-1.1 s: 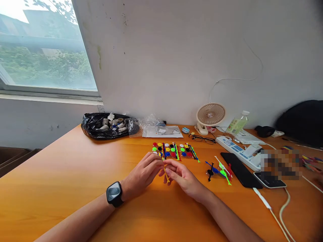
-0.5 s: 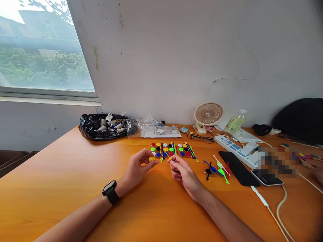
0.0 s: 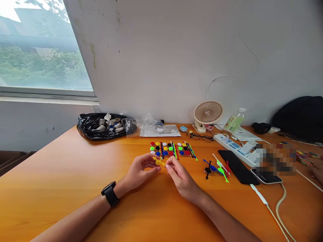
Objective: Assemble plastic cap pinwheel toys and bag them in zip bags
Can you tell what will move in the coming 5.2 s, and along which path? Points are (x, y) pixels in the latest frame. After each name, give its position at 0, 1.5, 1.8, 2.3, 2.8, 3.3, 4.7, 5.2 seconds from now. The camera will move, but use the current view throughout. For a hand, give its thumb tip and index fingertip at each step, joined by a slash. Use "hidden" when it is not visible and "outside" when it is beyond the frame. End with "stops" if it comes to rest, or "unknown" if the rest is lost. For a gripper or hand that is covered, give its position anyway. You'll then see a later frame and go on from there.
yellow arrow spinner: (158, 162) (161, 165) (161, 164) (160, 164) (161, 165) (161, 166) (153, 157) (162, 179)
blue arrow spinner: (212, 167) (212, 167) (212, 167) (212, 167) (212, 167) (212, 167) hidden (206, 162)
left hand: (162, 169)/(161, 161) (160, 166)/(160, 164) (159, 165)/(158, 162) (159, 164)/(157, 161) (159, 165)/(157, 163) (161, 167)/(159, 165) (153, 154)/(156, 155) (167, 187)/(167, 180)
right hand: (167, 165)/(168, 171) (170, 165)/(170, 149) (172, 161)/(175, 175) (171, 160)/(176, 179) (168, 163)/(172, 176) (170, 161)/(172, 170) (193, 147)/(194, 147) (206, 167)/(204, 159)

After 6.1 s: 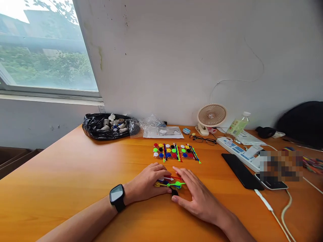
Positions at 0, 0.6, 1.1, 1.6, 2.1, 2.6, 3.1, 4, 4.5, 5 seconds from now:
red arrow spinner: (176, 175) (168, 175) stops
clear zip bag: (134, 126) (134, 126) (129, 123) (153, 130) (147, 119) (158, 122) (155, 137) (163, 138) (156, 119) (162, 153)
left hand: (173, 193)/(175, 178) (147, 145)/(146, 142) (132, 121)/(127, 123) (156, 119)/(158, 116) (145, 111)/(140, 104) (145, 116)/(145, 108) (155, 119)/(151, 122) (158, 122)/(154, 125) (140, 112)/(138, 114) (169, 146)/(179, 141)
right hand: (175, 195)/(172, 170) (180, 184)/(176, 167) (180, 167)/(175, 157) (163, 140)/(161, 126) (176, 117)/(176, 120) (169, 124)/(170, 126) (172, 120)/(172, 124) (163, 131)/(166, 133) (174, 121)/(175, 117) (170, 129)/(167, 120)

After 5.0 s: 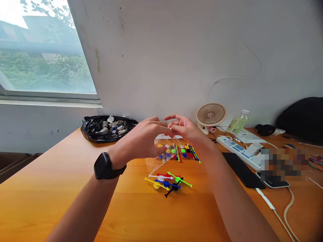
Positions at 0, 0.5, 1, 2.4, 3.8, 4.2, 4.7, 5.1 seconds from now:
green arrow spinner: (178, 179) (178, 179) (178, 179) (178, 179) (172, 167) (174, 128) (169, 126) (170, 132)
clear zip bag: (159, 153) (173, 145) (176, 145) (152, 119) (145, 134) (147, 136) (147, 136) (155, 138)
left hand: (167, 146)/(177, 141) (167, 132)/(168, 133) (173, 146)/(177, 139) (160, 113)/(150, 102) (150, 139)/(155, 123) (151, 143)/(158, 126) (150, 147)/(159, 128) (153, 150)/(165, 130)
right hand: (168, 129)/(165, 120) (177, 125)/(162, 120) (175, 145)/(155, 127) (156, 140)/(158, 113) (170, 160)/(173, 159) (177, 120)/(178, 123) (170, 129)/(170, 128) (167, 135)/(168, 129)

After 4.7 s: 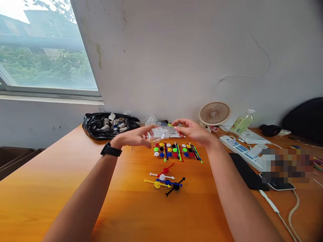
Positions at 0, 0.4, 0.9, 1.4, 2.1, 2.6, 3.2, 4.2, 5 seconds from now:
green arrow spinner: (172, 125) (173, 131) (144, 144) (139, 146) (140, 146) (144, 147) (141, 143) (139, 144) (144, 142)
red arrow spinner: (166, 170) (166, 170) (166, 170) (165, 170) (175, 127) (157, 135) (150, 137) (145, 138) (150, 136)
white arrow spinner: (162, 177) (162, 177) (162, 177) (162, 177) (162, 177) (162, 177) (162, 178) (172, 124) (145, 142)
clear zip bag: (149, 135) (157, 137) (148, 138) (143, 138) (145, 140) (149, 141) (147, 138) (146, 136) (149, 137)
left hand: (152, 147)/(161, 127) (155, 149)/(167, 129) (149, 141)/(159, 130) (150, 139)/(154, 130) (150, 141)/(156, 133) (155, 140)/(161, 131) (151, 135)/(156, 128) (146, 125)/(158, 128) (153, 124)/(161, 131)
right hand: (173, 128)/(173, 127) (170, 135)/(171, 128) (175, 137)/(175, 137) (177, 169)/(173, 165) (186, 128)/(189, 132) (164, 131)/(167, 136) (153, 176)/(155, 174) (180, 116)/(181, 115) (163, 131)/(161, 128)

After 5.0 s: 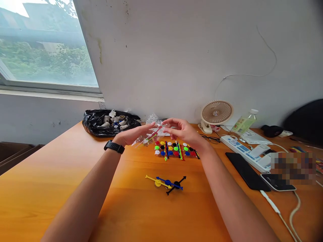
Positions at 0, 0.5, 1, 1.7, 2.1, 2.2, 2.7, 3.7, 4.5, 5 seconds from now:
yellow arrow spinner: (158, 183) (158, 183) (158, 183) (159, 126) (174, 119) (172, 122) (162, 138) (171, 148) (157, 149) (154, 152)
green arrow spinner: (146, 140) (158, 144) (152, 127) (151, 132) (154, 137) (154, 136) (153, 137) hidden (148, 161) (144, 158)
red arrow spinner: (154, 134) (159, 134) (148, 125) (152, 129) (155, 132) (155, 132) (156, 132) (163, 144) (148, 153) (145, 152)
white arrow spinner: (147, 141) (157, 152) (152, 135) (156, 140) (159, 143) (159, 142) hidden hidden (154, 162) (153, 158)
blue arrow spinner: (168, 182) (168, 182) (168, 182) (168, 182) (168, 182) (168, 182) (168, 182) (168, 182) (168, 182) (168, 190)
clear zip bag: (150, 135) (162, 140) (153, 124) (156, 129) (159, 135) (159, 134) (161, 136) (170, 146) (154, 152) (149, 151)
left hand: (155, 122)/(163, 130) (159, 141)/(162, 142) (156, 128)/(156, 126) (159, 136)/(159, 133) (162, 144)/(165, 138) (162, 144)/(165, 138) (164, 144)/(167, 138) (168, 152)/(173, 142) (153, 136)/(159, 135) (142, 144)/(147, 140)
right hand: (165, 129)/(163, 126) (176, 123)/(176, 123) (160, 177)/(161, 172) (166, 122)/(166, 121) (179, 114)/(180, 115) (175, 116)/(175, 118) (169, 121)/(168, 124) (177, 135)/(177, 137) (171, 135)/(174, 135) (169, 202)/(171, 187)

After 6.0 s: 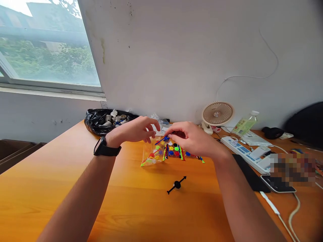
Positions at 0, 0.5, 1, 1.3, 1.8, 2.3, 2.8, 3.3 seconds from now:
blue arrow spinner: (166, 139) (154, 144) (156, 140) (153, 142) (147, 155) (147, 153) (148, 153) (149, 153)
black arrow spinner: (177, 185) (177, 185) (177, 185) (177, 185) (177, 185) (176, 184) (178, 187) (166, 130)
left hand: (156, 135)/(159, 135) (153, 134)/(152, 139) (154, 134)/(153, 138) (149, 133)/(150, 138) (152, 132)/(157, 130) (145, 133)/(154, 135) (149, 137)/(155, 136) (150, 139)/(156, 138)
right hand: (169, 136)/(165, 141) (156, 136)/(155, 141) (159, 132)/(155, 137) (153, 136)/(148, 140) (151, 136)/(150, 141) (181, 191)/(174, 184) (173, 190)/(169, 189) (165, 131)/(161, 132)

